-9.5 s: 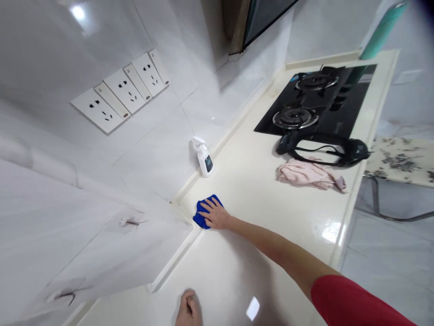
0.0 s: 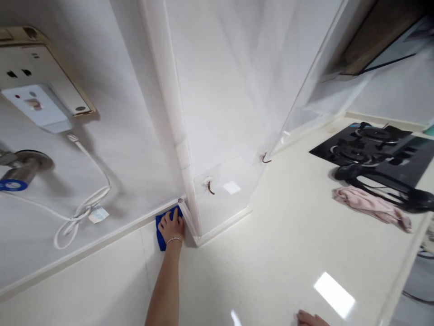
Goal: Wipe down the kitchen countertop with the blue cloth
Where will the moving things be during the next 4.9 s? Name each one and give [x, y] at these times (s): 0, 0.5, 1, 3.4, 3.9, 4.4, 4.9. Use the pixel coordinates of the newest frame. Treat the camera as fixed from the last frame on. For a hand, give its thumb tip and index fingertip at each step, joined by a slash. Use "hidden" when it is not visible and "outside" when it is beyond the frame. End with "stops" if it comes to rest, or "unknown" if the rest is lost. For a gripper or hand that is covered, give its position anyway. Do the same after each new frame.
blue cloth: [169, 227] [166, 231] [178, 269] hidden hidden hidden outside
left hand: [177, 218]/[175, 209] [177, 222]/[177, 213] [191, 265]/[192, 249] unknown

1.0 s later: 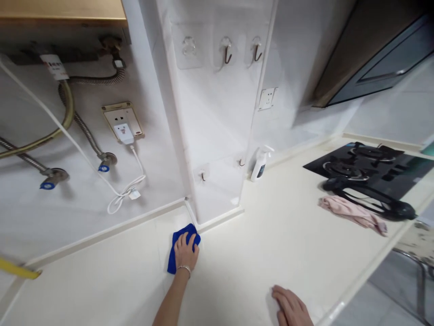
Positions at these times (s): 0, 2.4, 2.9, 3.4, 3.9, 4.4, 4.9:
blue cloth: [182, 247] hidden hidden hidden [251, 304] outside outside
right hand: [282, 310]/[273, 296] [285, 312]/[272, 294] [285, 313]/[272, 293] [287, 312]/[273, 292] [287, 311]/[273, 293] [288, 315]/[274, 297] [321, 303]/[312, 312]

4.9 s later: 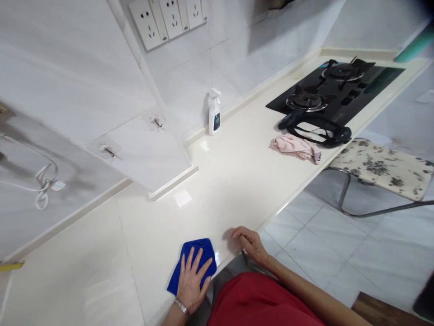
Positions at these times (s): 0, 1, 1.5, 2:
blue cloth: [193, 266] [241, 194] [191, 203] [165, 259]
left hand: [204, 276]/[211, 259] [250, 204]/[256, 189] [203, 202]/[200, 191] [177, 247]/[169, 238]
right hand: [239, 235]/[234, 240] [254, 206]/[246, 193] [229, 216]/[217, 205] [230, 217]/[219, 207]

